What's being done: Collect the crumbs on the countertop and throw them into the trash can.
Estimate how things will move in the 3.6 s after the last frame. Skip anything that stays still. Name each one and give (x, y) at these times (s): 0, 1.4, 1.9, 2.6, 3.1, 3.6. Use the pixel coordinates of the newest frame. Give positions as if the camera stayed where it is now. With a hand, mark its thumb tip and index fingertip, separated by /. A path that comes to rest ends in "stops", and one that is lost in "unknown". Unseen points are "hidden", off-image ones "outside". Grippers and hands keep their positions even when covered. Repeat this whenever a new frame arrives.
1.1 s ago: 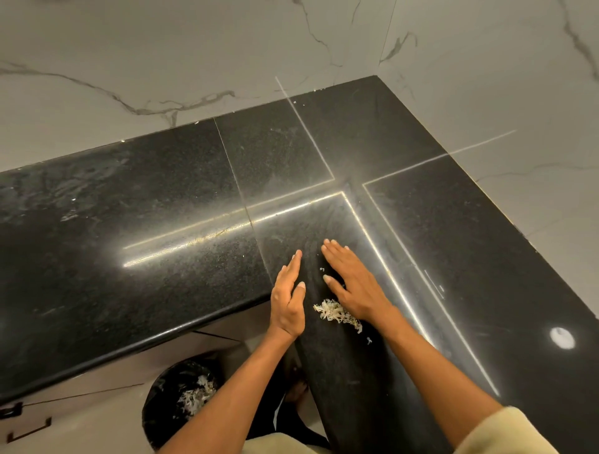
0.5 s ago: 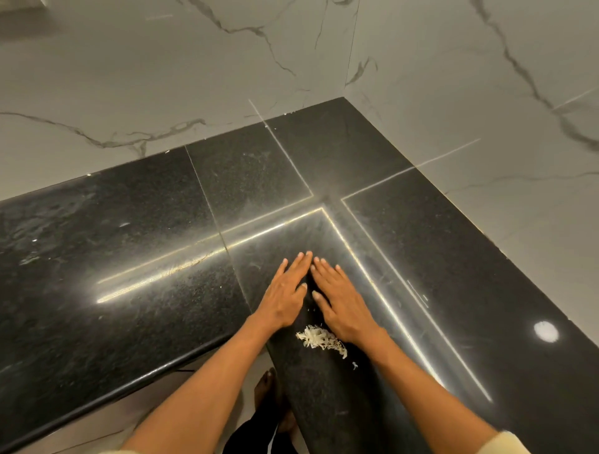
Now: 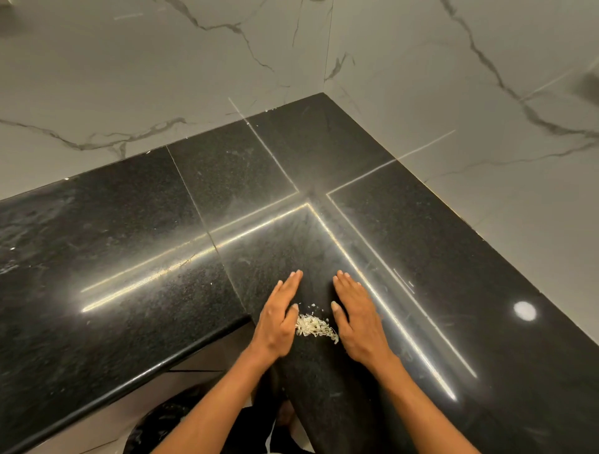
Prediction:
pile of white crumbs: (315, 327) (307, 329) (299, 335) (286, 354) stops
left hand: (295, 306)/(300, 273) (271, 357)/(268, 323) (269, 365)/(257, 332) (260, 371)/(247, 342) (253, 374)/(247, 344) (246, 381)/(246, 346)
right hand: (335, 303)/(337, 277) (332, 308)/(342, 281) (314, 335)/(314, 305) (300, 366)/(292, 333) (290, 361)/(291, 322) (296, 357)/(300, 318)

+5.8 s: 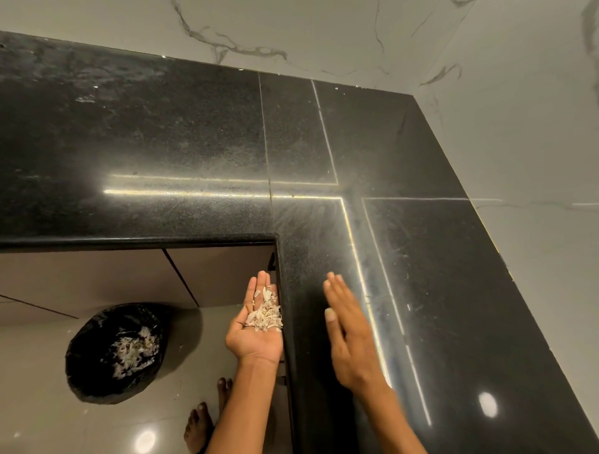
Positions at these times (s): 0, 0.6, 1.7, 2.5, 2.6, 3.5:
pile of white crumbs: (264, 313) (266, 313) (264, 297) (136, 356) (112, 364) (110, 353)
left hand: (254, 296)/(261, 277) (255, 305)/(261, 279) (254, 289)/(262, 265) (119, 350)/(139, 325) (100, 355)/(121, 332) (105, 340)/(121, 344)
right hand: (329, 309)/(328, 280) (278, 333)/(291, 295) (302, 277)/(317, 251) (181, 336)/(172, 329) (155, 340)/(145, 334) (114, 340)/(120, 336)

